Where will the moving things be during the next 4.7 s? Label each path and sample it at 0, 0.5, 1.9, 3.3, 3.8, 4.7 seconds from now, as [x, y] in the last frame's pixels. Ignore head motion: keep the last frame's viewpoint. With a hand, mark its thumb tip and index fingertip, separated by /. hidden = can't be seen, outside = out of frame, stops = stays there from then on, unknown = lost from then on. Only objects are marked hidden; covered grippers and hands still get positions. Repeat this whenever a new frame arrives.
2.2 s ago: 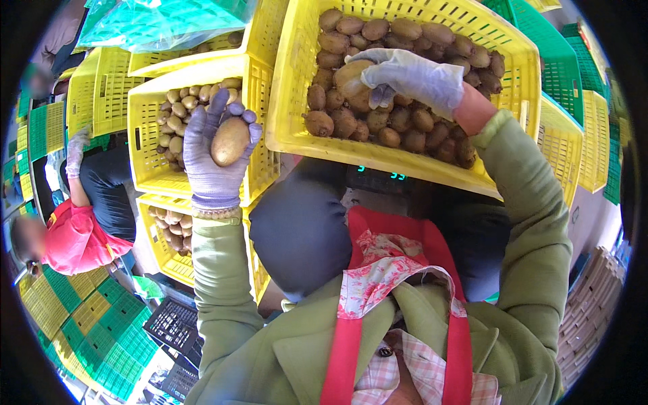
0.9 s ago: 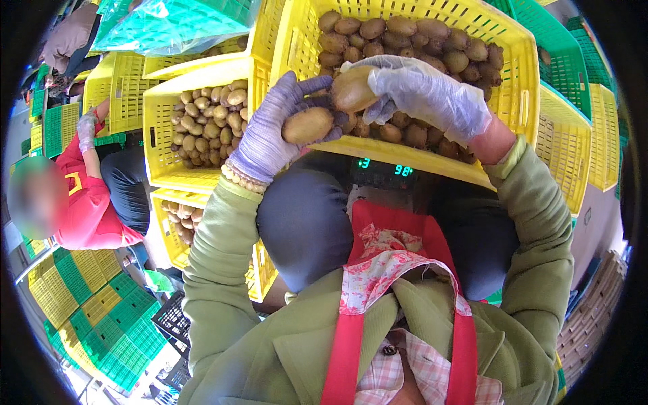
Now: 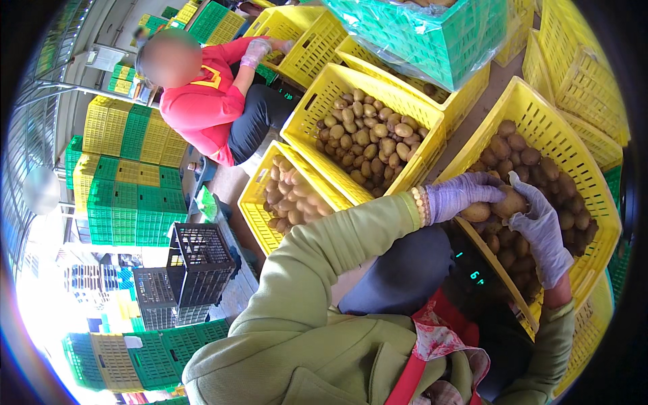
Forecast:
smooth tan kiwi: [475, 211] [481, 213] [480, 211] [496, 164] [497, 164] [554, 168]
large brown kiwi: [509, 201] [512, 201] [525, 193] [489, 196] [488, 197] [544, 204]
left hand: [502, 194]/[503, 191] [504, 197]/[510, 194] [497, 191]/[503, 201] [486, 144]/[504, 164] [488, 145]/[503, 166] [547, 147]/[554, 172]
right hand: [513, 222]/[514, 182] [513, 220]/[515, 183] [529, 207]/[529, 175] [542, 194]/[533, 190] [524, 201]/[518, 192] [546, 204]/[548, 178]

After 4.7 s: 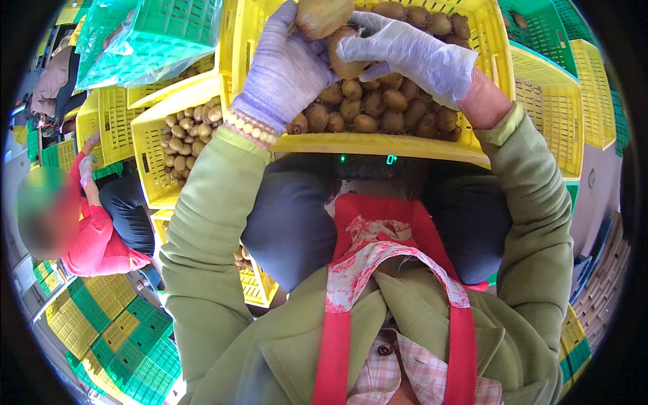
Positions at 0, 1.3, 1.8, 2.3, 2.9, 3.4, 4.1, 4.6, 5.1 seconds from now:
large brown kiwi: [346, 53] [432, 46] [428, 47] [425, 52] [392, 72] [385, 76] hidden hidden hidden
plump reddish-brown kiwi: hidden hidden hidden [343, 62] [353, 80] [349, 79] [341, 71] [354, 76] [351, 82]
left hand: [287, 7]/[335, 15] [320, 64]/[311, 51] [343, 77]/[323, 68] [355, 56]/[348, 56] [350, 62]/[363, 62] [338, 57]/[357, 63] [340, 57]/[346, 57] [355, 62]/[358, 61] [359, 68]/[350, 65]
right hand: [337, 53]/[330, 27] [421, 22]/[412, 26] [420, 13]/[408, 25] [414, 25]/[407, 34] [394, 51]/[371, 52] [386, 53]/[373, 63] [392, 65]/[390, 54] [377, 59]/[369, 48] [384, 56]/[378, 42]

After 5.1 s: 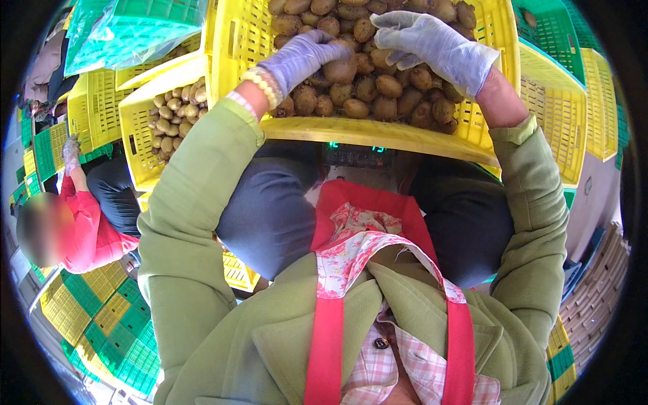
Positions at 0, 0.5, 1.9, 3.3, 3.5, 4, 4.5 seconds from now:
oblong brown kiwi: hidden hidden hidden [391, 83] [403, 66] [458, 119] [537, 186]
left hand: [350, 51]/[341, 47] [346, 62]/[341, 56] [363, 53]/[365, 42] [384, 91]/[377, 70] [399, 70]/[391, 65] [446, 131]/[448, 112] [367, 68]/[363, 46]
right hand: [377, 38]/[371, 24] [377, 39]/[374, 29] [367, 83]/[357, 55] [531, 191]/[537, 177] [536, 170]/[542, 153] [464, 137]/[460, 83] [535, 194]/[544, 177]

